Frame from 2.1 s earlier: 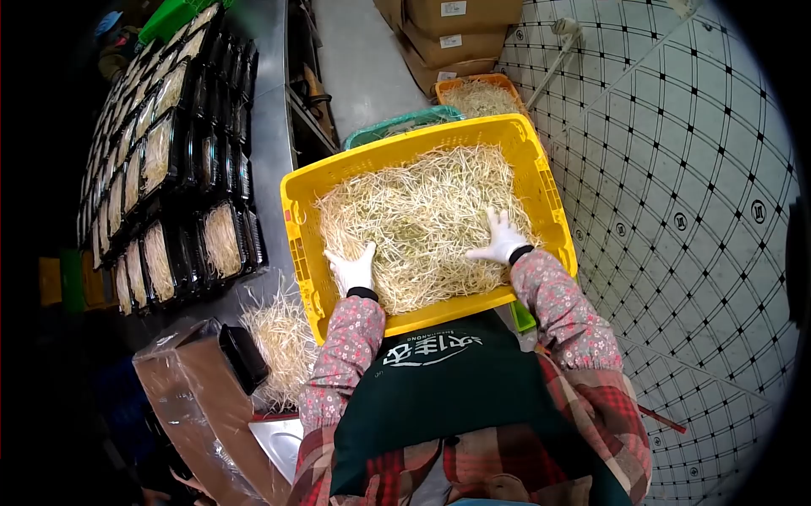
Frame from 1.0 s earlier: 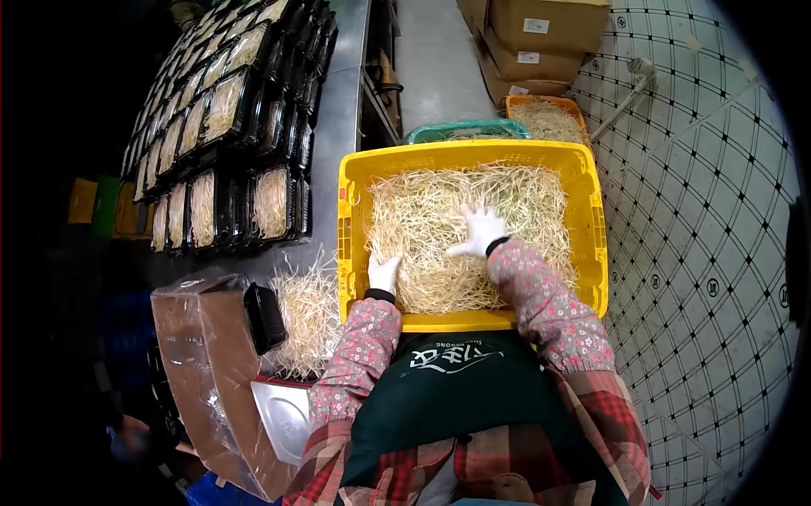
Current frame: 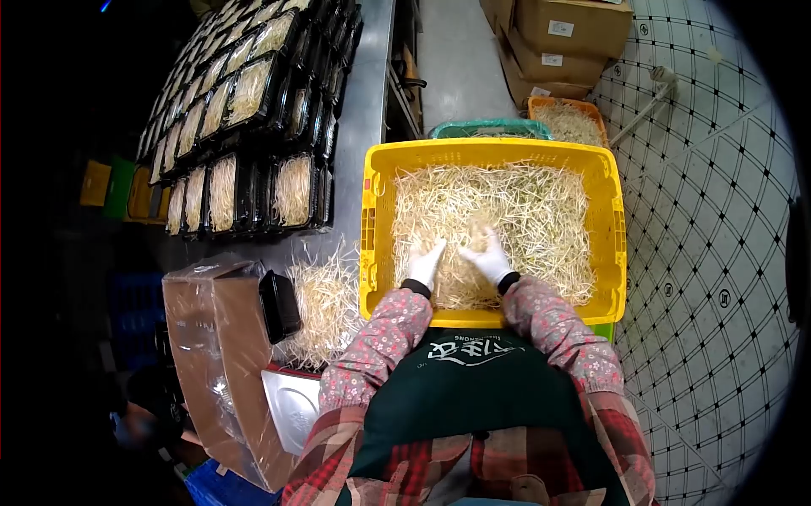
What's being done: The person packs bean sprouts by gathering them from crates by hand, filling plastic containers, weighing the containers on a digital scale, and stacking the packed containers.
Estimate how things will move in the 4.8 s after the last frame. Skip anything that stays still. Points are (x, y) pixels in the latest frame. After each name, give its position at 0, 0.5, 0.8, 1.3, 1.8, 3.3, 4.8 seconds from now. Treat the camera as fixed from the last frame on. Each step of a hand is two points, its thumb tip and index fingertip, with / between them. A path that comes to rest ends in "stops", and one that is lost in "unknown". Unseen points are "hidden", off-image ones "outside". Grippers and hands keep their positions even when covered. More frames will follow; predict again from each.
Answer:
bunch of bean sprouts: hidden hidden (450, 232) (465, 199) (463, 253) (480, 217) (463, 213)
left hand: (441, 243)/(427, 233) (434, 246)/(422, 230) (443, 248)/(439, 236) (445, 198)/(424, 170) (454, 287)/(443, 232) (456, 232)/(449, 214) (316, 303)/(293, 293)
right hand: (460, 248)/(480, 223) (485, 241)/(491, 228) (454, 205)/(466, 180) (482, 172)/(500, 154) (481, 292)/(479, 232) (517, 216)/(516, 212) (469, 235)/(477, 184)

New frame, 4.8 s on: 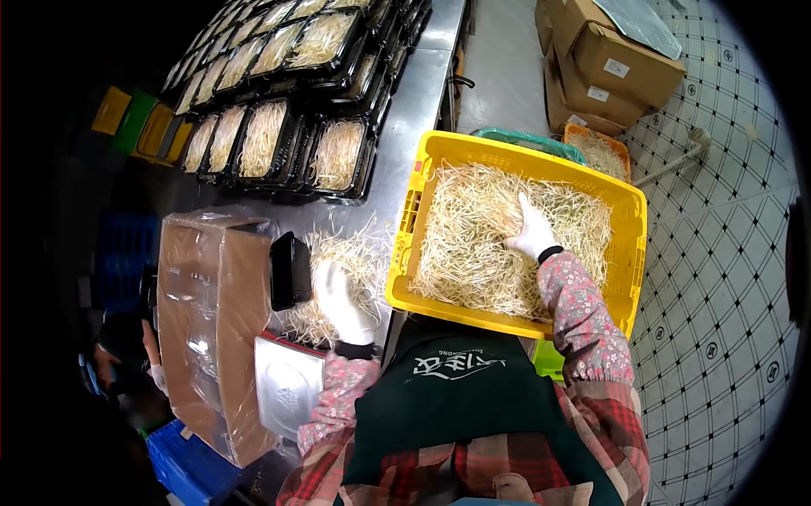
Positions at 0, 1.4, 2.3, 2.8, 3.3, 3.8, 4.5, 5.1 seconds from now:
black plastic tray: (290, 271) (269, 357) (271, 387) (264, 396) (266, 399) (264, 398) (262, 392) (267, 392)
bunch of bean sprouts: (504, 218) (289, 325) (273, 378) (274, 383) (274, 383) (272, 386) (262, 389) (268, 385)
left hand: (349, 276)/(324, 261) (283, 360)/(253, 355) (273, 399)/(253, 391) (261, 419)/(244, 411) (257, 429)/(243, 422) (268, 403)/(251, 395) (265, 400)/(237, 397) (280, 382)/(259, 373)
right hand: (507, 241)/(525, 194) (285, 351)/(268, 341) (278, 365)/(260, 356) (250, 319)/(256, 311) (235, 324)/(233, 315) (262, 391)/(261, 382) (277, 379)/(233, 354) (280, 367)/(277, 360)

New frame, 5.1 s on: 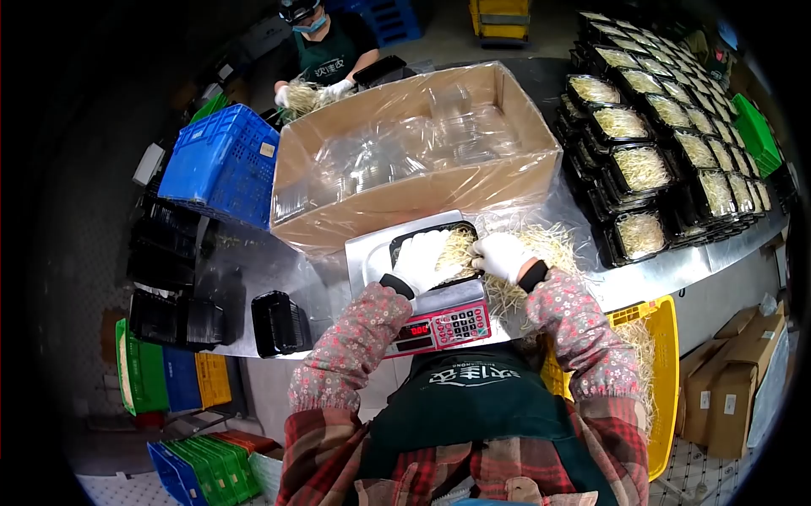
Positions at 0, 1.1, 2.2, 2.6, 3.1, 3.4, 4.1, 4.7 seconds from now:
clear plastic lid: hidden hidden (460, 138) (428, 156) (420, 250) (430, 257) stops
left hand: (459, 269)/(448, 238) (442, 253)/(434, 246) (347, 239)/(355, 222) (350, 244)/(352, 226) (392, 282)/(394, 268) (397, 250)/(394, 244) (398, 250)/(398, 245) (406, 289)/(401, 286)
right hand: (476, 264)/(477, 256) (427, 259)/(439, 221) (479, 127)/(481, 125) (459, 140)/(455, 133) (460, 240)/(450, 202) (467, 228)/(470, 219) (461, 225)/(464, 228) (479, 269)/(485, 267)

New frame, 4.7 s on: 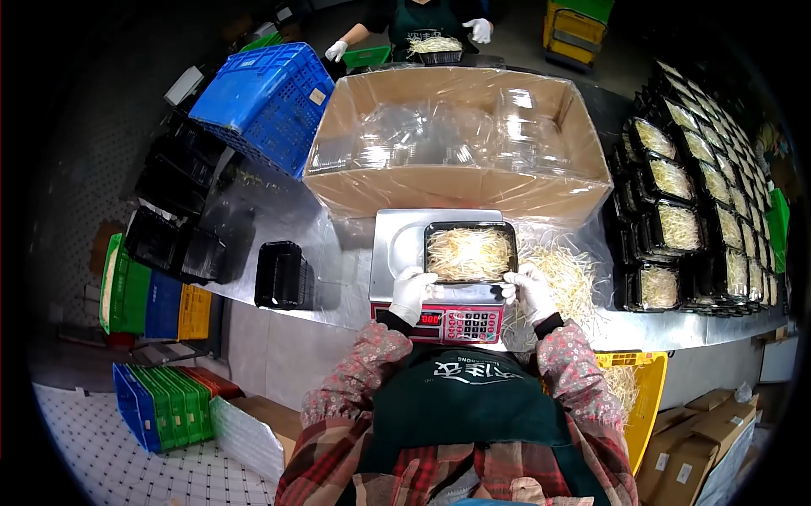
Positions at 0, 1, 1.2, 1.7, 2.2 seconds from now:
black plastic tray: (470, 253) (496, 264) (570, 287) (673, 287) (673, 285)
clear plastic lid: (470, 252) (497, 263) (572, 286) (674, 286) (673, 283)
bunch of bean sprouts: (470, 253) (496, 264) (569, 288) (673, 287) (673, 285)
left hand: (432, 275)/(428, 271) (470, 274)/(465, 289) (479, 257)/(479, 275) (456, 224)/(438, 200) (506, 293)/(508, 261)
right hand: (509, 275)/(516, 275) (510, 247)/(506, 247) (590, 285)/(591, 278) (678, 304)/(671, 306) (632, 311)/(629, 302)

